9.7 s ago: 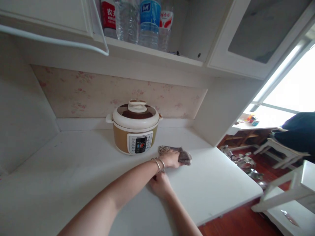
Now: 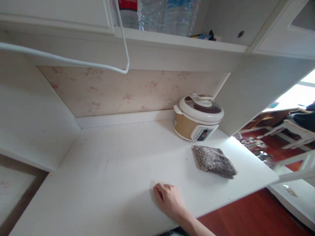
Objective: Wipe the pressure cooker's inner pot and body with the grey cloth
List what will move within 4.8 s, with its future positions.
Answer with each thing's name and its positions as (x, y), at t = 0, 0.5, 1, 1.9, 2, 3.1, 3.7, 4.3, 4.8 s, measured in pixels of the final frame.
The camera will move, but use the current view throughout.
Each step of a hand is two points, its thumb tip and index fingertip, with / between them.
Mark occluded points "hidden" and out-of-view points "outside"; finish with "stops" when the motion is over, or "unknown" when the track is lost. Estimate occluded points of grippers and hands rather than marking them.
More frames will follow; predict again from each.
grey patterned cloth: (215, 161) (215, 161) (215, 161) (215, 161) (215, 161) (215, 161) (179, 170) (127, 183) (88, 218)
gold and white pressure cooker body: (195, 127) (195, 127) (195, 127) (192, 128) (191, 128) (101, 145) (98, 142) (96, 144) (95, 146)
white and brown pressure cooker lid: (201, 108) (201, 108) (201, 108) (197, 108) (197, 108) (91, 119) (89, 118) (86, 119) (87, 119)
right hand: (157, 187)/(158, 194) (159, 191)/(161, 198) (181, 185)/(181, 194) (186, 188)/(184, 192) (187, 190)/(183, 192) (187, 193)/(186, 190) unknown

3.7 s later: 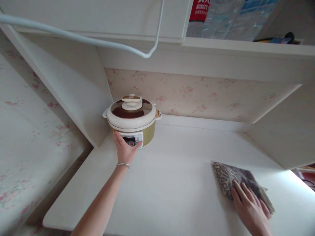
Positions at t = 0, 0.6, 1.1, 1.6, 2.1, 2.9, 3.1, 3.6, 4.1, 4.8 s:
grey patterned cloth: (208, 186) (152, 178) (125, 194) (118, 188) (108, 181) stops
left hand: (140, 142)/(115, 131) (125, 142)/(113, 133) (125, 172)/(127, 169) (147, 182)/(145, 172) (136, 194)/(141, 189) (156, 208)/(151, 217) (156, 208)/(151, 217) (155, 210)/(153, 219) stops

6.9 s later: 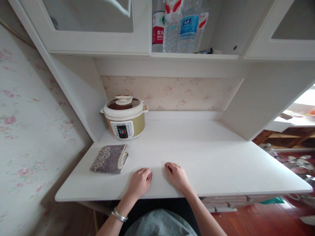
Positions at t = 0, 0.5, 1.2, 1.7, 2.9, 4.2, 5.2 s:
gold and white pressure cooker body: (125, 125) (125, 125) (125, 125) (125, 125) (149, 127) (167, 127) (167, 127)
white and brown pressure cooker lid: (124, 106) (124, 106) (124, 106) (124, 106) (148, 106) (165, 104) (200, 89)
left hand: (148, 174)/(149, 179) (148, 174)/(149, 179) (148, 174)/(149, 180) (147, 175)/(149, 179) (149, 158)/(148, 153) (161, 146)/(156, 135) (161, 144)/(157, 134)
right hand: (168, 167)/(164, 168) (168, 167)/(164, 168) (168, 167)/(164, 168) (157, 147)/(156, 149) (168, 109)/(169, 112) (159, 97)/(165, 99) (209, 85)/(210, 85)

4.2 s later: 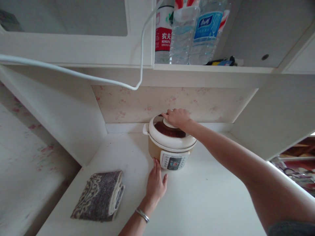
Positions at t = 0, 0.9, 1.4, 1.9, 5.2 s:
white and brown pressure cooker lid: (171, 130) (220, 112) (229, 144) (222, 146) (220, 158)
black-lined inner pot: hidden (174, 130) (174, 130) (174, 130) (124, 147)
right hand: (162, 115)/(169, 115) (226, 102)/(226, 101) (229, 145)/(234, 146) (218, 148)/(218, 145) (142, 146)/(141, 149)

